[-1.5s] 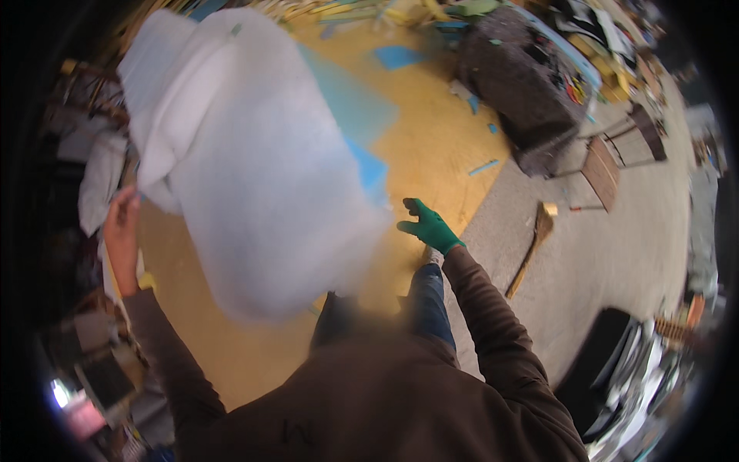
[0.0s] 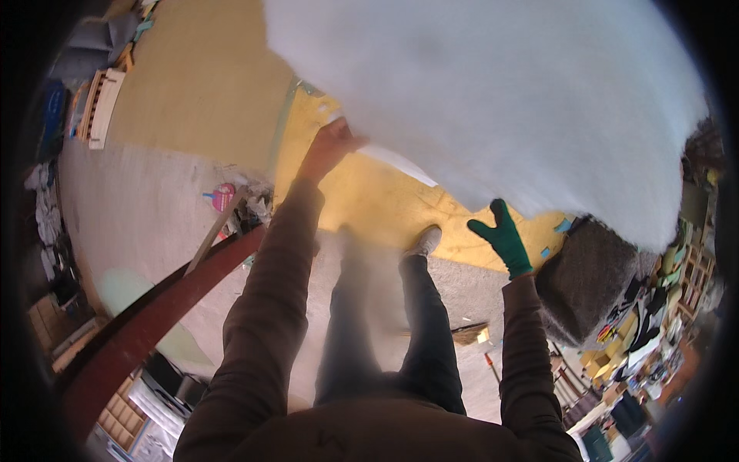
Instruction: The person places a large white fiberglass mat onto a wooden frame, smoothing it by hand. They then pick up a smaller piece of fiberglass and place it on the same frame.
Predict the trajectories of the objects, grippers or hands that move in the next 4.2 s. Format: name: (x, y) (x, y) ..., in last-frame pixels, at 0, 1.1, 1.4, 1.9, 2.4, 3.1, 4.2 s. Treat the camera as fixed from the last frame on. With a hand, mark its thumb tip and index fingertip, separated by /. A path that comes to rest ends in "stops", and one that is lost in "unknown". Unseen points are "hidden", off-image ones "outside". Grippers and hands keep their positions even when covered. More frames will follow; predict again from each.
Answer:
large white fiberglass mat: (497, 92) (443, 106) (444, 103) (341, 15) (342, 19) (386, 55) (478, 84)
left hand: (366, 144)/(359, 131) (344, 109)/(340, 103) (339, 122)/(335, 102) (343, 136)/(339, 127) (353, 119)/(349, 114) (371, 139)/(365, 135) (379, 137)/(374, 130)
right hand: (469, 222)/(483, 204) (426, 173)/(429, 173) (424, 178)/(426, 188) (406, 160)/(409, 163) (426, 165)/(429, 165) (448, 164)/(449, 165) (466, 163)/(464, 166)

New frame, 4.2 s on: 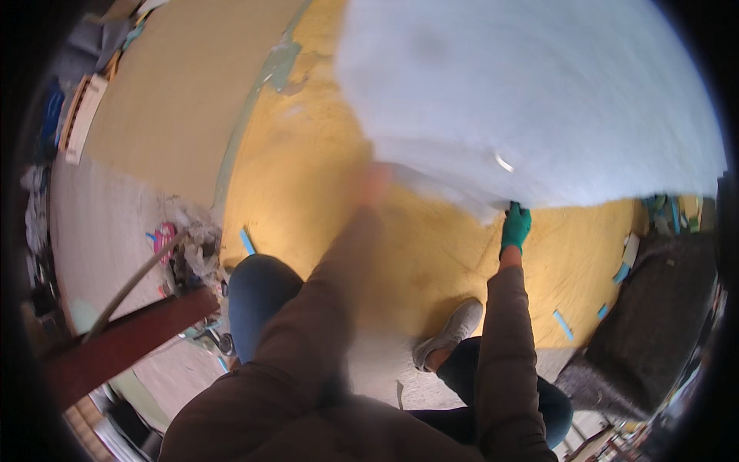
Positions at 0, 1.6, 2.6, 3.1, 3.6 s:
large white fiberglass mat: (514, 92) (552, 86) (605, 16) (610, 4) hidden
left hand: (385, 162)/(377, 152) (393, 172)/(393, 166) (414, 26)/outside (416, 60)/(404, 49) (497, 18)/(439, 9)
right hand: (514, 199)/(509, 203) (531, 225)/(533, 222) (613, 167)/(615, 166) (624, 211)/(613, 214) (635, 247)/(625, 241)

